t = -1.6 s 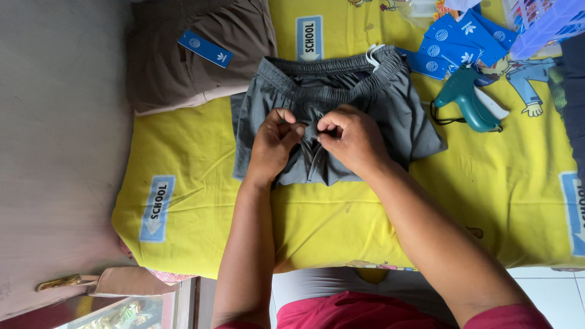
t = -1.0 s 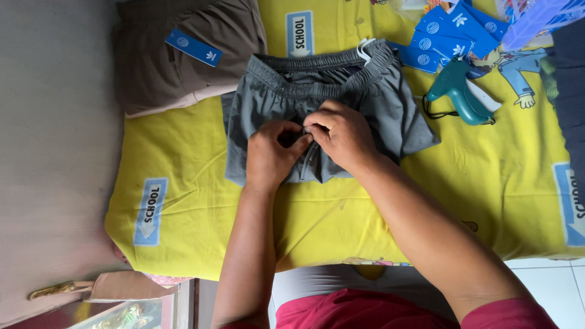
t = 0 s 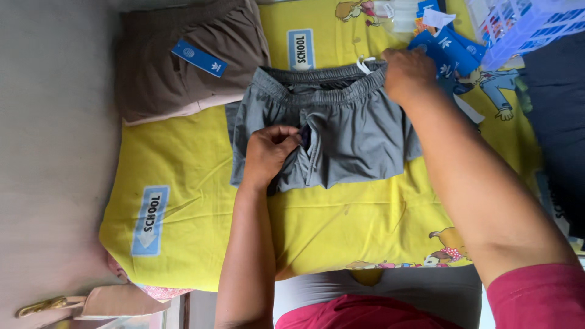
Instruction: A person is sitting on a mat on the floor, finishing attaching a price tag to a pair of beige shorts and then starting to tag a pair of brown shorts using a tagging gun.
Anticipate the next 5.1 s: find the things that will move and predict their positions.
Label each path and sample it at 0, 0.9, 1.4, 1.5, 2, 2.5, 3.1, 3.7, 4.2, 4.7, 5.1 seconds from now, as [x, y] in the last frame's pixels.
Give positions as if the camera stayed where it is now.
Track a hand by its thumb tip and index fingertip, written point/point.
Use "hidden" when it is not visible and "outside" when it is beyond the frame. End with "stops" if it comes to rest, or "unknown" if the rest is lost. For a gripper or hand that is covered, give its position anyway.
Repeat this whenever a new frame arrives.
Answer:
blue paper tag: hidden [422, 26] [320, 123] [321, 124] [326, 131] [321, 140] [317, 143] [327, 143] [324, 142] [313, 138] [312, 137]
teal tagging gun: [466, 110] [466, 110] [466, 110] [466, 110] [466, 110] [466, 110] [466, 110] [440, 101] [346, 146] [328, 154] [327, 156]
right hand: [398, 73]/[383, 59] [422, 28]/[424, 26] [325, 122]/[330, 106] [324, 126]/[331, 108] [326, 136]/[325, 119] [311, 140]/[310, 130] [311, 142]/[310, 132] [438, 121]/[452, 90] [347, 154]/[339, 129] [337, 156]/[325, 139] [336, 156]/[326, 141]

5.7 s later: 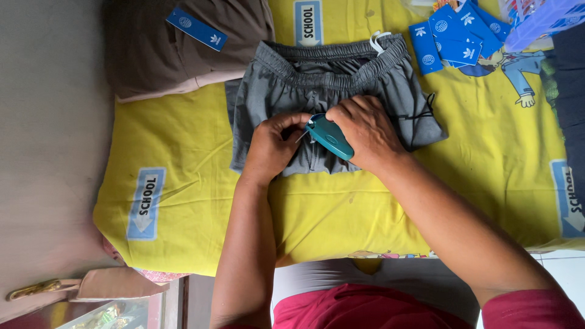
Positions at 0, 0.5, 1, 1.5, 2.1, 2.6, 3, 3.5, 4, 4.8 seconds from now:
gray shorts: [333, 106] [333, 106] [333, 106] [334, 105] [335, 105] [337, 106] [337, 108] [329, 108] [318, 105] [314, 105]
blue paper tag: [316, 119] [317, 117] [317, 118] [319, 118] [318, 120] [334, 125] [311, 139] stops
teal tagging gun: [331, 137] [331, 136] [329, 138] [331, 138] [344, 137] [463, 66] [486, 87] stops
left hand: [303, 130]/[311, 113] [303, 139]/[314, 113] [305, 137]/[315, 116] [313, 130]/[317, 114] [301, 126]/[306, 111] [308, 120]/[305, 109] [267, 111]/[230, 95] [258, 98]/[245, 73] [257, 85]/[237, 46] [247, 83]/[228, 91]
right hand: [339, 135]/[331, 120] [337, 129]/[334, 120] [336, 131]/[333, 122] [336, 136]/[340, 128] [352, 141]/[346, 121] [461, 89]/[484, 63] [440, 76]/[456, 67] [382, 83]/[401, 84] [371, 70]/[386, 34] [357, 69]/[396, 38]

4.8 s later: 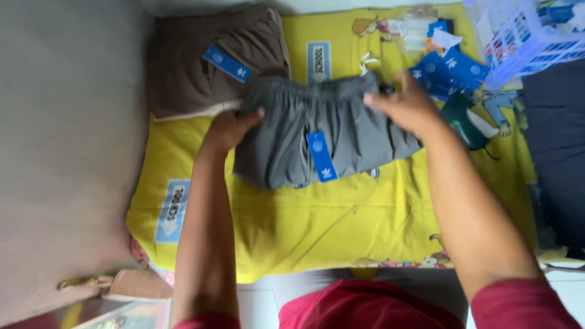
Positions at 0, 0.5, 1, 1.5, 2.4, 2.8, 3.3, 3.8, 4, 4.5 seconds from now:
gray shorts: [324, 130] [317, 137] [315, 149] [318, 144] [310, 144] [311, 143] [314, 143] [305, 147] [305, 145] [310, 143]
left hand: [270, 111]/[251, 116] [268, 164]/[243, 127] [258, 179]/[232, 157] [251, 119]/[239, 116] [299, 158]/[270, 124] [293, 191]/[289, 160] [286, 182]/[279, 151] [248, 152]/[235, 148] [260, 151]/[240, 140] [283, 150]/[251, 130]
right hand: [361, 103]/[393, 78] [376, 143]/[392, 113] [378, 146]/[387, 125] [366, 93]/[376, 84] [314, 134]/[326, 98] [360, 171]/[347, 147] [372, 173]/[346, 151] [342, 127]/[355, 123] [349, 124]/[360, 114] [354, 117]/[359, 103]

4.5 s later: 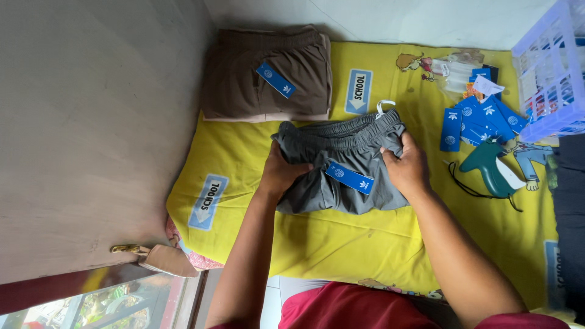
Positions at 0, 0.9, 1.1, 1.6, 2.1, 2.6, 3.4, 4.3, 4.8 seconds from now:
gray shorts: [340, 164] [273, 69] [269, 64] [270, 76] [270, 75] [270, 78] [266, 70] stops
dark navy shorts: [571, 219] [571, 219] [571, 219] [571, 219] [571, 219] [571, 219] [571, 219] outside outside
left hand: [314, 166]/[288, 142] [230, 56]/[194, 34] [222, 45]/[200, 12] [257, 61]/[240, 39] [256, 58]/[240, 35] [268, 88]/[244, 62] [337, 167]/[325, 132] [461, 231]/[461, 224] [554, 187]/[571, 215]
right hand: [384, 147]/[392, 134] [320, 55]/[326, 48] [302, 40]/[332, 8] [271, 70]/[280, 40] [270, 67]/[280, 35] [265, 89]/[276, 52] [358, 156]/[371, 129] [571, 234]/outside outside

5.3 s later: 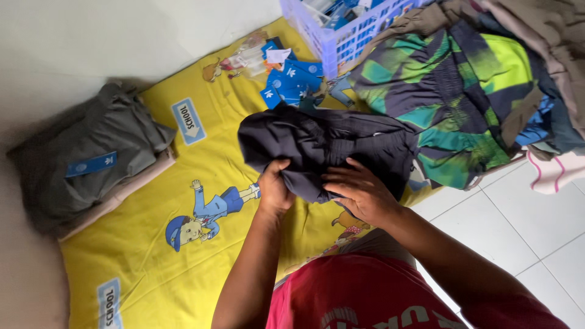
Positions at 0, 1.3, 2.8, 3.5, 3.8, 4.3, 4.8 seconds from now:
dark navy shorts: [327, 151] [227, 179] [231, 173] [235, 184] [238, 179] stops
left hand: [286, 166]/[286, 156] [191, 211]/[150, 205] [205, 239]/[197, 209] [203, 190]/[198, 168] [202, 168]/[195, 158] [247, 198]/[234, 189] [240, 194]/[243, 187]
right hand: [332, 197]/[323, 186] [271, 159]/[279, 123] [303, 180]/[284, 167] [264, 154]/[250, 152] [242, 139]/[245, 138] [248, 174]/[249, 172] [253, 168]/[251, 169]

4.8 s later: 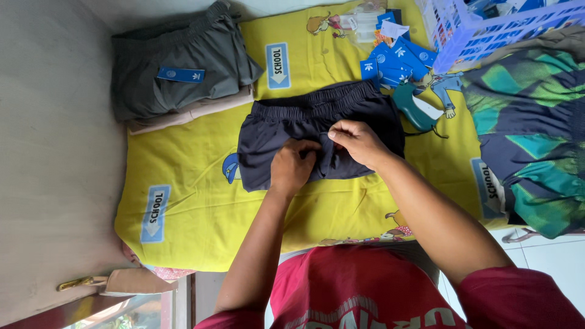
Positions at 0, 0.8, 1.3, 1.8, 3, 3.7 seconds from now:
blue paper tag: [369, 71] [369, 71] [369, 71] [369, 71] [363, 68] [336, 113]
left hand: [314, 153]/[319, 147] [319, 150]/[317, 138] [318, 146]/[317, 132] [321, 150]/[312, 133] [314, 148]/[304, 130] [313, 147]/[302, 129]
right hand: [331, 134]/[328, 134] [330, 137]/[329, 138] [331, 136]/[329, 136] [328, 141]/[326, 139] [365, 77]/[373, 55] [343, 112]/[347, 109]

